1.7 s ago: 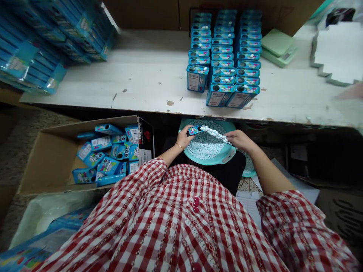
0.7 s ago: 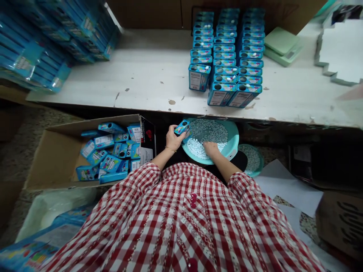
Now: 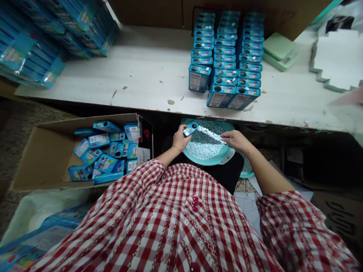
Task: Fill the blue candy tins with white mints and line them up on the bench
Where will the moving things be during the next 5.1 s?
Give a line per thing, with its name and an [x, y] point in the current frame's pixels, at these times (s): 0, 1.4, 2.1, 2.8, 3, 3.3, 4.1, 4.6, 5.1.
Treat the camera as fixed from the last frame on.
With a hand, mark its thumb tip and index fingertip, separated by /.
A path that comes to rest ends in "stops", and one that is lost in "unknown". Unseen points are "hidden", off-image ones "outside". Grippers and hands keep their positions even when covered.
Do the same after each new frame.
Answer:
metal scoop: [213, 135] [207, 142] [210, 133] [201, 141] [198, 145] [207, 141] [214, 136] [209, 148] [209, 147]
blue candy tin: [191, 129] [189, 128] [193, 132] [187, 129] [186, 128] [186, 127] [191, 131] [191, 130] [198, 136]
left hand: [191, 135]/[188, 127] [189, 134]/[186, 126] [192, 137]/[193, 128] [187, 135]/[185, 127] [187, 134]/[183, 126] [187, 134]/[184, 126] [188, 136]/[189, 127] [190, 134]/[189, 125] [196, 142]/[195, 126]
right hand: [222, 139]/[218, 141] [215, 146]/[211, 145] [219, 135]/[216, 137] [209, 146]/[206, 144] [205, 149]/[201, 147] [215, 146]/[211, 145] [225, 139]/[219, 138] [204, 137]/[203, 134] [200, 142]/[199, 131]

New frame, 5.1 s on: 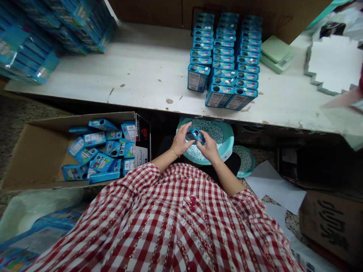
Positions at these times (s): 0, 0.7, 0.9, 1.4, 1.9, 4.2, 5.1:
metal scoop: [207, 146] [207, 143] [207, 143] [202, 140] [200, 142] [197, 146] [206, 135]
blue candy tin: [196, 135] [199, 132] [191, 103] [201, 84] stops
blue candy tin: hidden hidden hidden hidden hidden [171, 146] [195, 134]
left hand: [195, 141]/[193, 125] [194, 134]/[194, 124] [190, 109]/[187, 99] [192, 93]/[187, 79] [126, 132]/[120, 130] [172, 149]/[171, 141] [193, 138]/[196, 131]
right hand: [198, 142]/[198, 131] [203, 136]/[204, 123] [212, 130]/[212, 120] [211, 148]/[206, 146] [208, 148]/[210, 146] [203, 148]/[198, 146] [215, 134]/[211, 135]

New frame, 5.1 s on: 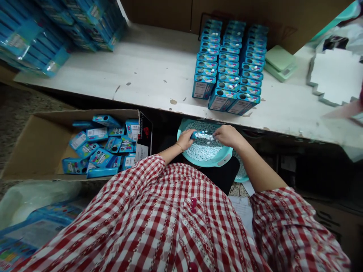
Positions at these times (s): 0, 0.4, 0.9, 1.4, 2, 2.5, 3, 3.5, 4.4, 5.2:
metal scoop: [207, 137] [214, 137] [197, 148] [208, 139] [212, 137] [196, 148] [207, 142] [202, 138] [198, 147] [201, 141]
blue candy tin: [196, 136] [193, 132] [185, 128] [190, 128] [194, 133] [186, 130] [190, 130] [194, 135] [186, 132] [192, 135]
left hand: [194, 140]/[197, 132] [190, 137]/[191, 129] [185, 135]/[182, 127] [188, 134]/[187, 126] [190, 138]/[193, 131] [185, 136]/[184, 128] [187, 136]/[187, 128] [188, 140]/[193, 132] [183, 138]/[184, 130] [186, 140]/[190, 131]
right hand: [215, 136]/[211, 138] [221, 139]/[217, 139] [203, 151]/[198, 149] [218, 146]/[210, 144] [223, 140]/[217, 141] [202, 151]/[199, 150] [216, 146]/[211, 145] [213, 139]/[210, 142] [203, 150]/[200, 151] [211, 142]/[206, 144]

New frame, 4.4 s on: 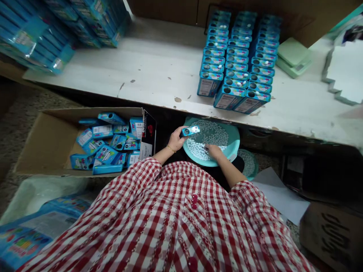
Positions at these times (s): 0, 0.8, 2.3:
right hand: [208, 149]/[204, 149] [216, 141]/[211, 143] [211, 148]/[207, 149]

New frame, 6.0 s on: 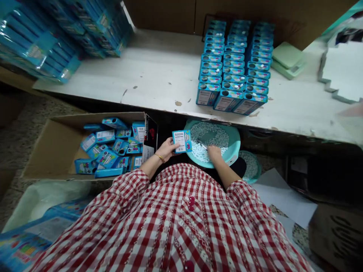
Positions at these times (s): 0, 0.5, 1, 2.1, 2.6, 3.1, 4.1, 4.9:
metal scoop: [203, 144] [211, 145] [203, 147] [218, 138] [201, 150] [211, 138] [200, 149] [208, 137]
blue candy tin: [182, 141] [181, 133] [183, 132] [193, 132] [192, 131] [194, 135] [191, 131] [194, 136]
left hand: [182, 143]/[179, 138] [182, 136]/[177, 131] [184, 137]/[179, 130] [189, 139]/[189, 132] [189, 138]/[187, 131] [190, 140]/[193, 132] [187, 138]/[185, 131] [190, 140]/[192, 132]
right hand: [211, 149]/[210, 150] [213, 149]/[210, 149] [212, 151]/[208, 149] [227, 143]/[223, 142] [208, 154]/[204, 152] [222, 142]/[216, 142] [206, 152]/[202, 150] [219, 139]/[214, 140]

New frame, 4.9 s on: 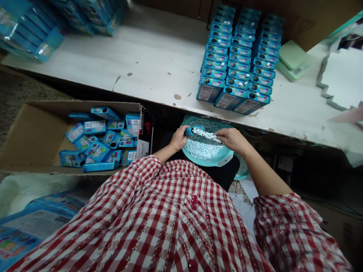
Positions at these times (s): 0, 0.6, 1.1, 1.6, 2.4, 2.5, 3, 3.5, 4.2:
metal scoop: [207, 135] [216, 134] [197, 146] [208, 139] [216, 134] [220, 136] [203, 149] [199, 147] [212, 139]
blue candy tin: [192, 132] [191, 131] [188, 131] [189, 129] [193, 134] [192, 132] [209, 97] stops
left hand: [188, 137]/[190, 129] [185, 137]/[187, 129] [183, 136]/[182, 128] [184, 135]/[183, 127] [186, 138]/[189, 130] [187, 136]/[188, 127] [202, 102]/[201, 87] [203, 101]/[201, 90] [138, 128]/[129, 120]
right hand: [218, 137]/[213, 138] [223, 138]/[220, 138] [204, 150]/[199, 149] [218, 141]/[212, 140] [228, 135]/[223, 139] [229, 140]/[225, 141] [207, 151]/[204, 148] [206, 150]/[199, 147] [213, 145]/[214, 147]

